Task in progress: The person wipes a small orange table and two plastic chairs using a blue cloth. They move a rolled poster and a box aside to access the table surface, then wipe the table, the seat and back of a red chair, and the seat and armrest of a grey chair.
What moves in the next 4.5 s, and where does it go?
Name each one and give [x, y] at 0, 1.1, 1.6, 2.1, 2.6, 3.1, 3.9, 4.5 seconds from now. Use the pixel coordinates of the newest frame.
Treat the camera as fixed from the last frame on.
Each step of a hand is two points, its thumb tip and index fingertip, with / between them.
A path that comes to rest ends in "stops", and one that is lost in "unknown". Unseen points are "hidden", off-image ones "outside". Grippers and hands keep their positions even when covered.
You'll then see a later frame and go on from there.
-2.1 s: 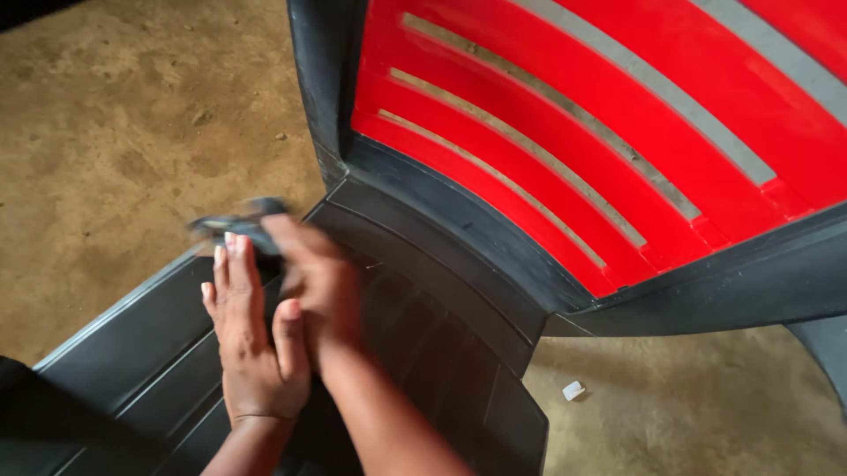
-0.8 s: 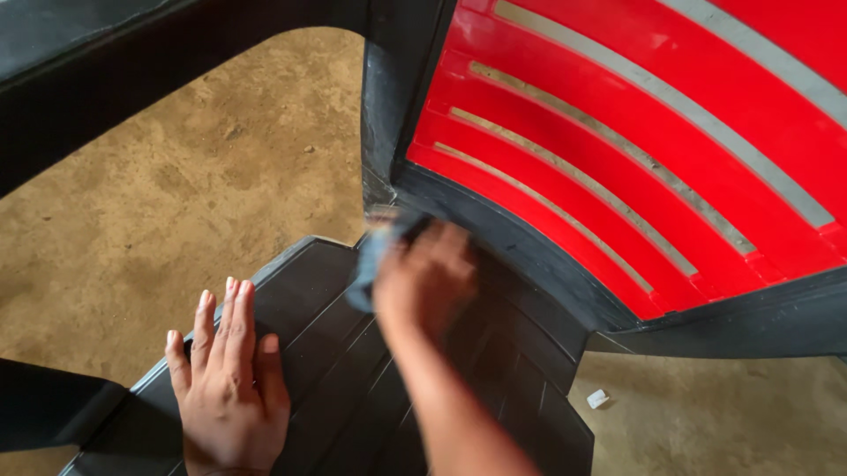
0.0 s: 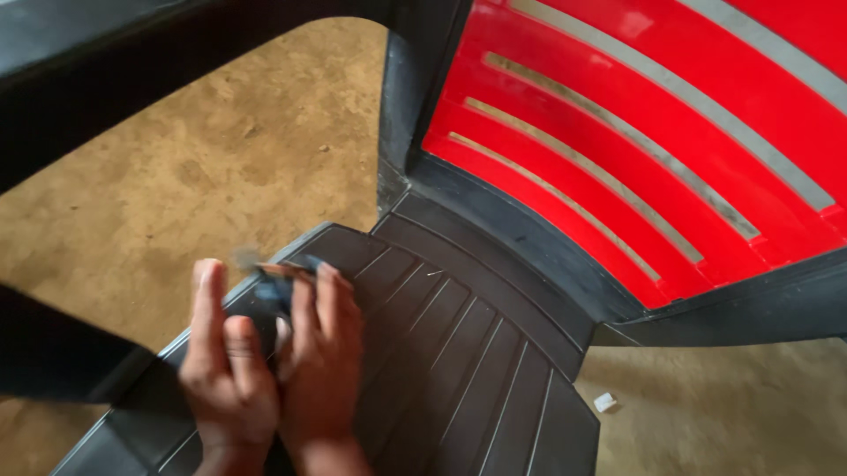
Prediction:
blue cloth: [275, 284] [322, 250] [207, 331] outside [297, 420] [417, 418] outside outside
left hand: [235, 315]/[198, 269] [145, 359]/[121, 306] [167, 347]/[166, 311] outside outside/[248, 399] [286, 451]/[258, 369] outside outside
right hand: [281, 317]/[304, 274] [327, 285]/[343, 250] [194, 406]/[203, 342] outside outside/[307, 432] [430, 447]/[431, 415] outside outside

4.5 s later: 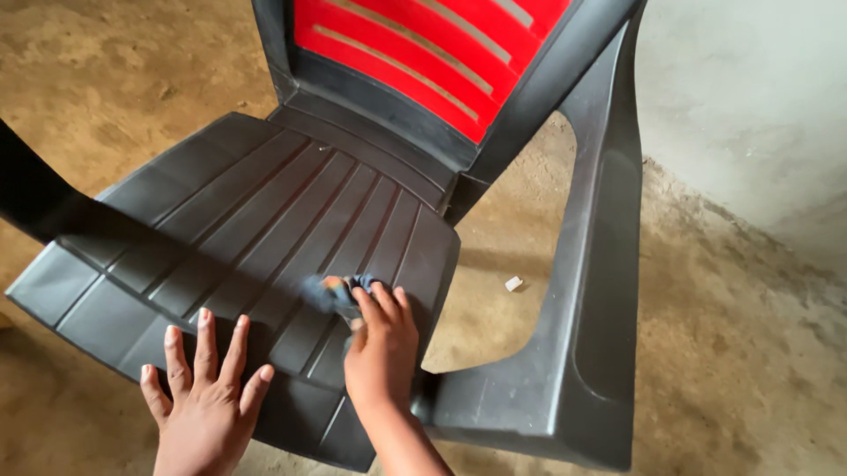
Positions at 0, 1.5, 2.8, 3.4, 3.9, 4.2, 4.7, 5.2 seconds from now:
blue cloth: [336, 294] hidden hidden [460, 324] hidden hidden hidden [407, 233]
left hand: [266, 374]/[240, 322] [574, 299]/[575, 222] [568, 152]/[551, 136] [433, 318]/[440, 282] [548, 228]/[551, 193] [550, 182]/[545, 146] [540, 193]/[534, 169] [398, 208]/[392, 171]
right hand: [359, 320]/[354, 287] [518, 284]/[522, 225] [555, 176]/[560, 146] [476, 318]/[479, 301] [543, 259]/[565, 200] [540, 223]/[563, 156] [541, 228]/[556, 170] [429, 244]/[411, 182]

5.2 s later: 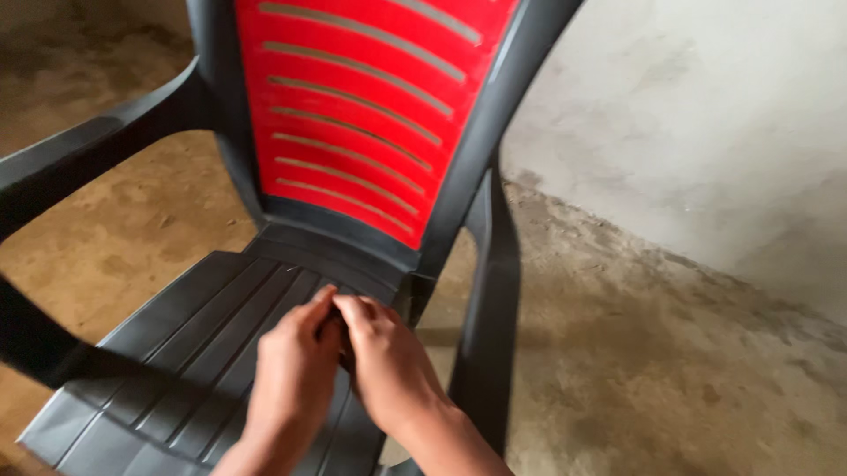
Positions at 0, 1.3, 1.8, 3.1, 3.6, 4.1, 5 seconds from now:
blue cloth: [341, 337] outside [78, 130] [321, 22] [341, 168] [315, 72] [329, 205]
left hand: [333, 318]/[330, 287] outside [42, 205]/outside [94, 247]/[74, 177] [234, 199]/[215, 121] [325, 156]/[311, 88] [319, 259]/[319, 195]
right hand: [359, 344]/[340, 298] outside [114, 124]/[105, 111] [351, 38]/[333, 8] [341, 186]/[327, 174] [340, 101]/[329, 70] [350, 236]/[333, 206]

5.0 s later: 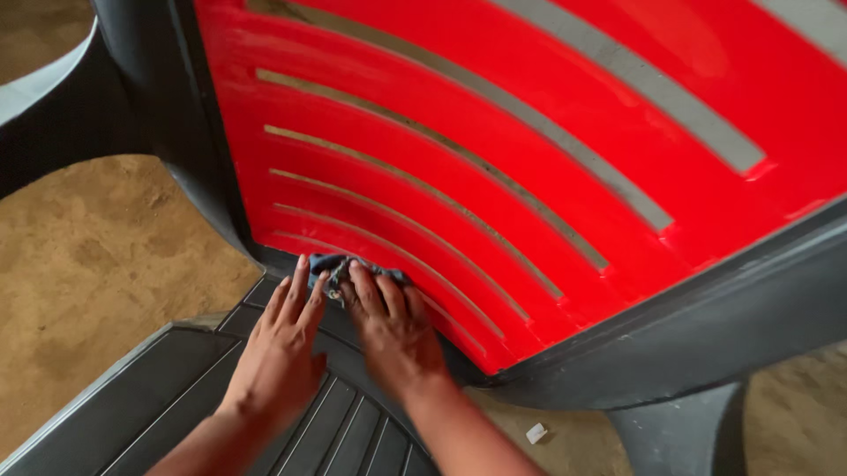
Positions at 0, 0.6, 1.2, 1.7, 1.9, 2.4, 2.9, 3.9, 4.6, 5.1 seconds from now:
blue cloth: [341, 275] [302, 332] outside outside outside outside outside outside outside outside
left hand: [324, 359]/[328, 265] [281, 406]/[278, 309] outside outside outside outside outside outside outside outside
right hand: [369, 320]/[347, 277] [316, 390]/[304, 338] outside outside outside outside outside outside outside outside

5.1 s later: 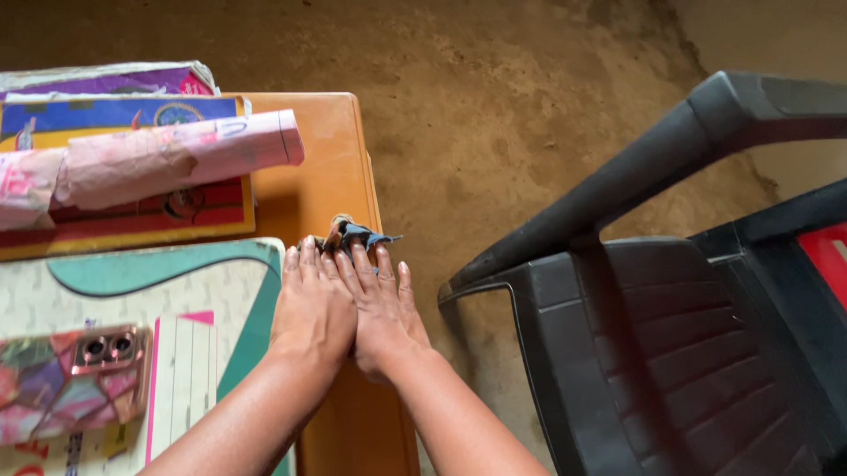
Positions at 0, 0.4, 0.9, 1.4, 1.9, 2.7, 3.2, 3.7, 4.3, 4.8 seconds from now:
blue cloth: [352, 239] [339, 175] [334, 150] [337, 218] [346, 330] [332, 462] outside outside outside outside
left hand: [337, 295]/[328, 253] [326, 232]/[321, 193] [319, 203]/[310, 163] [325, 278]/[319, 233] [334, 389]/[323, 341] outside/[310, 469] outside outside outside outside
right hand: [354, 329]/[331, 255] [350, 276]/[321, 195] [346, 249]/[321, 165] [339, 314]/[321, 236] [363, 443]/[330, 347] outside outside outside outside outside

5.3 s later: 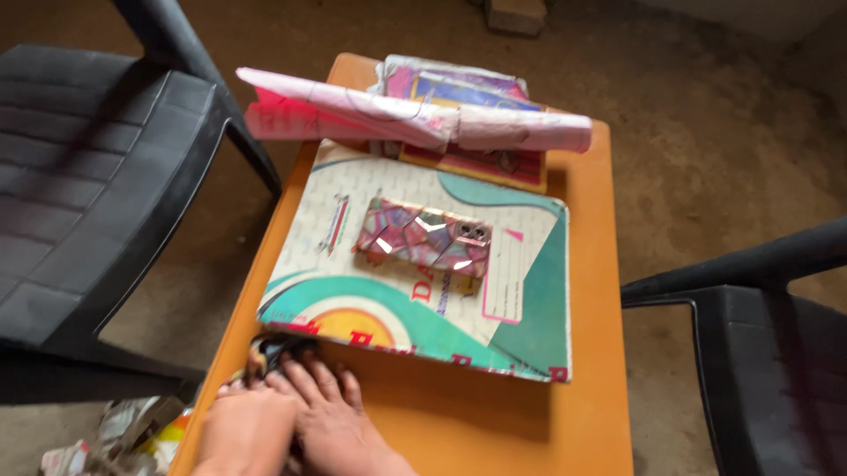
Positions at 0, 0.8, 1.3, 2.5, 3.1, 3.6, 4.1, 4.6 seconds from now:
blue cloth: [275, 357] [326, 356] hidden hidden hidden hidden hidden hidden
green and white attendance register: [423, 262] [423, 262] [423, 262] [407, 285] [414, 276] [460, 161] [456, 142] [456, 143]
phone in pink patterned case: [425, 239] [425, 239] [416, 243] [404, 275] [409, 279] [454, 151] [452, 121] [453, 121]
left hand: [268, 408]/[265, 387] [360, 271]/[322, 213] [397, 242]/[350, 202] [314, 251]/[300, 262] [311, 228]/[306, 250] [373, 96]/[370, 132] [448, 160]/[434, 110] [448, 152]/[434, 102]
right hand: [283, 449]/[275, 374] [399, 257]/[398, 249] [414, 241]/[426, 214] [524, 288]/[517, 279] [532, 283]/[518, 279] [562, 162]/[556, 171] [450, 167]/[477, 118] [447, 168]/[476, 117]

